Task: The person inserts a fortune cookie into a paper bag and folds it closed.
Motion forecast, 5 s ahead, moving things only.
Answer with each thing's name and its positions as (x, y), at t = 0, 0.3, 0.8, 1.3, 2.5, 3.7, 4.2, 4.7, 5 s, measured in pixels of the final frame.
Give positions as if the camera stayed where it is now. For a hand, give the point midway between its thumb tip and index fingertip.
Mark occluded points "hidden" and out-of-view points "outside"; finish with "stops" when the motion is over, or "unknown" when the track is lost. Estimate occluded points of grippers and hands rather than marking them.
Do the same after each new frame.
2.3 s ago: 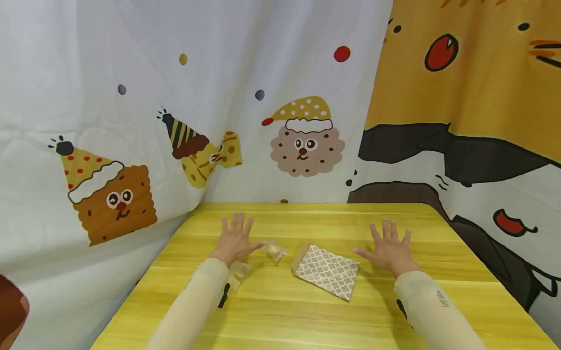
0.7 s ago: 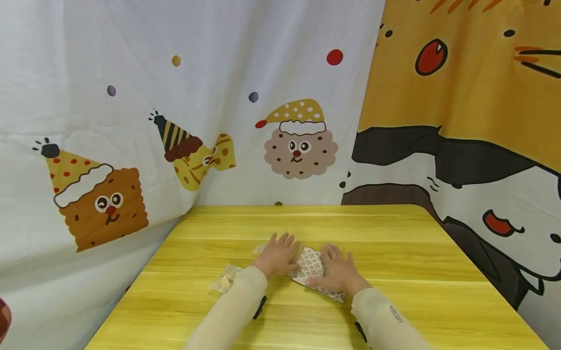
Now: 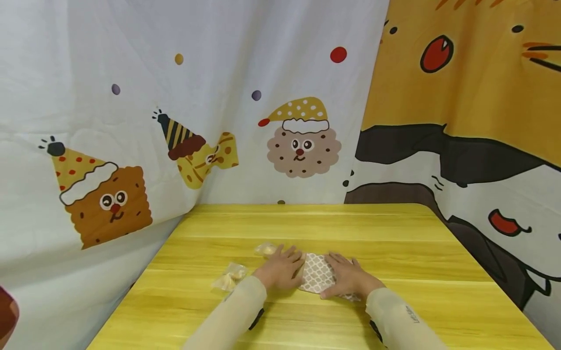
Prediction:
patterned brown paper bag: (323, 275) (322, 277) (321, 277) (322, 277) (319, 277) (320, 275) (316, 276) (310, 281) (308, 275)
left hand: (307, 270) (305, 274) (303, 274) (304, 272) (299, 280) (304, 264) (297, 269) (292, 267) (294, 258)
right hand: (324, 275) (320, 276) (323, 277) (322, 277) (315, 276) (314, 275) (309, 276) (306, 280) (310, 276)

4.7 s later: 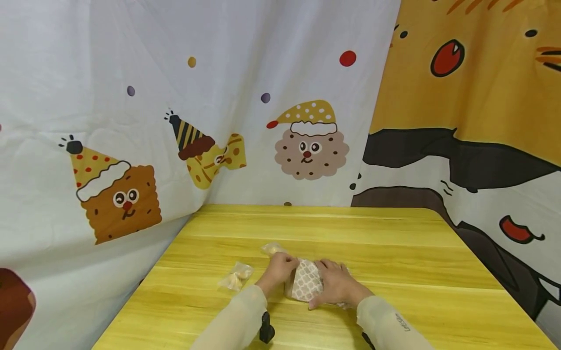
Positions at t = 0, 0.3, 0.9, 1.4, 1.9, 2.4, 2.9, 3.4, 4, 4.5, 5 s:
fortune cookie in clear wrapper: (237, 278) (237, 278) (237, 278) (237, 278) (237, 278) (239, 275) (238, 274) (261, 260) (287, 271) stops
left hand: (298, 268) (300, 260) (282, 238) (256, 244) (237, 257) (236, 275) (231, 279) (253, 262) (284, 271) (280, 267) (285, 273)

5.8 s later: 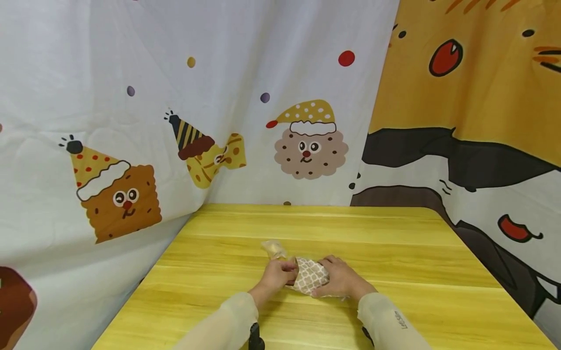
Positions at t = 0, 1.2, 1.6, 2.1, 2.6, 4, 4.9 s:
fortune cookie in clear wrapper: (274, 250) (275, 251) (277, 250) (279, 250) (279, 247) (291, 270) hidden
left hand: (299, 272) (267, 247) (270, 250) (278, 252) (275, 246) (291, 269) (296, 276)

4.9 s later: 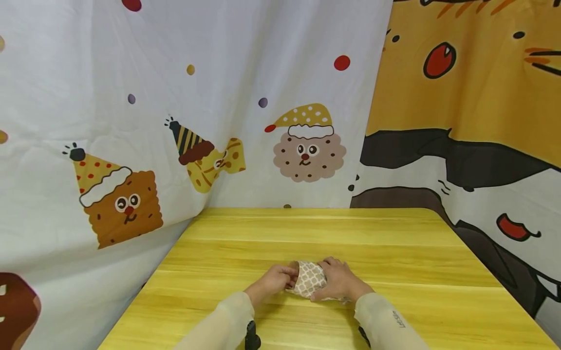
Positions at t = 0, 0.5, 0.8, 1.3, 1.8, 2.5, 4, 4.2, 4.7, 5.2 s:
patterned brown paper bag: (314, 280) (314, 259) (308, 249) (308, 256) (312, 248) (309, 252) (309, 261) (305, 262) (308, 262) (310, 265)
fortune cookie in clear wrapper: hidden hidden hidden (309, 241) (315, 231) hidden hidden hidden hidden hidden
left hand: (297, 278) (286, 249) (301, 234) (302, 247) (298, 242) (302, 236) (304, 241) (306, 244) (301, 244) (298, 246)
right hand: (315, 281) (314, 259) (313, 246) (312, 254) (313, 247) (314, 246) (322, 246) stops

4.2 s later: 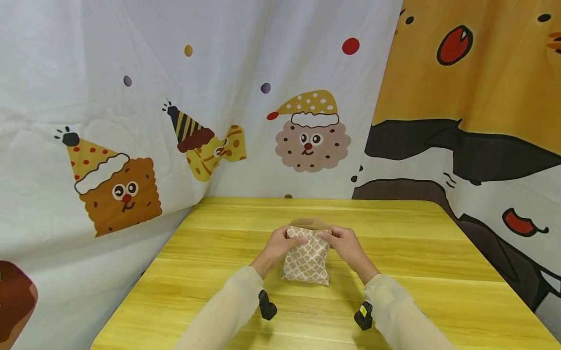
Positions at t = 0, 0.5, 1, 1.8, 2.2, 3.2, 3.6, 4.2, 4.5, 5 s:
patterned brown paper bag: (307, 254) (309, 254) (311, 257) (310, 265) (309, 268) (311, 271) (314, 272) (312, 275) (309, 273) (297, 266)
left hand: (308, 236) (303, 235) (299, 237) (294, 238) (301, 238) (310, 242) (297, 244) (308, 245) (305, 244) (291, 241)
right hand: (327, 239) (326, 237) (325, 237) (327, 239) (325, 240) (314, 243) (317, 244) (313, 244) (319, 245) (332, 242)

